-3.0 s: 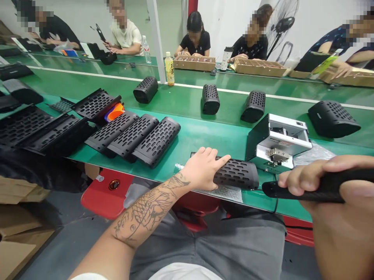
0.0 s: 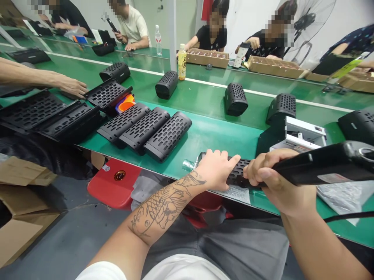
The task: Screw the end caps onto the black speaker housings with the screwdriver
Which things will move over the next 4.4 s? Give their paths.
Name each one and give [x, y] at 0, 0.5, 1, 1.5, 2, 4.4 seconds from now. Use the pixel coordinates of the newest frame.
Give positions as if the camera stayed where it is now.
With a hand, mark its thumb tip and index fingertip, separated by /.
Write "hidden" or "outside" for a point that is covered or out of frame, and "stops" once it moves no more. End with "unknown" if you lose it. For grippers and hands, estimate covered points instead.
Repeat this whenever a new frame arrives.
black electric screwdriver: [313, 167] [350, 152] [299, 177] [261, 162] [266, 161] hidden
black perforated speaker housing: [234, 170] [240, 172] [226, 172] [217, 173] [219, 174] [234, 100]
black perforated speaker housing: [236, 99] [236, 99] [236, 99] [236, 99] [236, 99] [249, 180]
left hand: [227, 185]/[236, 158] [244, 179]/[235, 156] [230, 170]/[227, 159] [227, 172]/[227, 170] [224, 171]/[227, 168] [200, 184]/[205, 163]
right hand: [258, 174]/[266, 175] [345, 140]/[346, 142] [330, 191]/[296, 164] [228, 175]/[231, 166] [221, 181]/[224, 174] unknown

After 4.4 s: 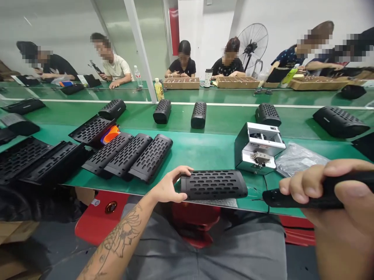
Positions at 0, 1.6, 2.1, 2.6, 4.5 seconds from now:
black electric screwdriver: hidden [273, 186] [287, 146] hidden [225, 189]
left hand: [186, 198]/[188, 177] [189, 201]/[193, 177] [198, 203]/[192, 171] [200, 202]/[192, 170] [206, 205]/[197, 170]

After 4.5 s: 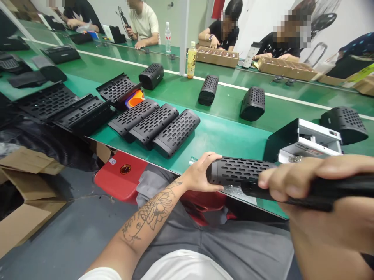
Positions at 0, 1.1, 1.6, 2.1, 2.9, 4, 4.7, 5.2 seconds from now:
black electric screwdriver: [318, 191] hidden outside [371, 163] [350, 186] [363, 188] [336, 175] [316, 165]
black perforated speaker housing: [241, 172] [238, 172] [236, 168] [239, 171] [239, 173] [242, 174] [238, 168] [234, 168]
left hand: [224, 193]/[223, 157] [226, 191]/[220, 160] [244, 209]/[269, 205] [237, 189]/[245, 158] [238, 188]/[246, 159] [236, 187]/[245, 158] [240, 157]/[227, 154] [243, 159]/[230, 158]

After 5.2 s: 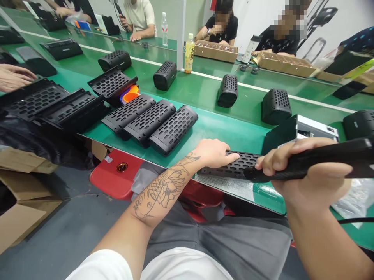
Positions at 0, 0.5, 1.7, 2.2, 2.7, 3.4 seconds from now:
black electric screwdriver: [316, 162] [304, 159] hidden [268, 161] [259, 163] outside
black perforated speaker housing: [231, 165] [230, 165] [237, 167] [223, 169] [222, 170] [239, 169]
left hand: [241, 156]/[227, 155] [240, 155]/[228, 157] [231, 163]/[227, 154] [234, 163]/[231, 164] [233, 165]/[227, 167] [212, 189]/[216, 157]
right hand: [336, 168]/[293, 153] [284, 168]/[275, 159] unknown

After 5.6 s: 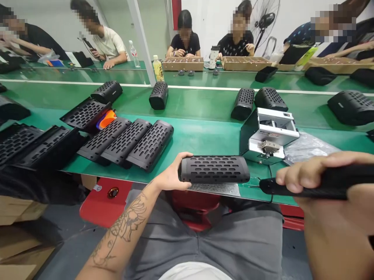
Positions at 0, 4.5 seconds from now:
left hand: [189, 185]/[193, 156] [199, 192]/[192, 155]

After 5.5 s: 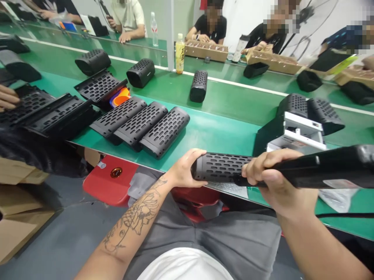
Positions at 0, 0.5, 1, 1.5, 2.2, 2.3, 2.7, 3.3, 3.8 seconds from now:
black electric screwdriver: [313, 170] [348, 150] [278, 185] [248, 169] [295, 160] [332, 155] [361, 141] [349, 186] [338, 186]
black perforated speaker housing: [228, 167] [231, 168] [229, 168] [227, 169] [223, 167] [221, 171] [237, 178] [230, 167] [231, 169]
left hand: [206, 184]/[208, 153] [208, 184]/[207, 153] [212, 187]/[210, 153] [214, 187]/[211, 155] [218, 194]/[203, 160] [224, 210]/[205, 178] [237, 195]/[258, 178] [231, 186]/[234, 152] [232, 186]/[234, 153]
right hand: [276, 170]/[279, 168] [340, 135]/[346, 143] [323, 207]/[270, 168] [236, 179]/[232, 165] [267, 175]/[252, 166] [334, 143]/[308, 143] [335, 129]/[338, 141] [357, 186]/[337, 174] [318, 186]/[315, 179]

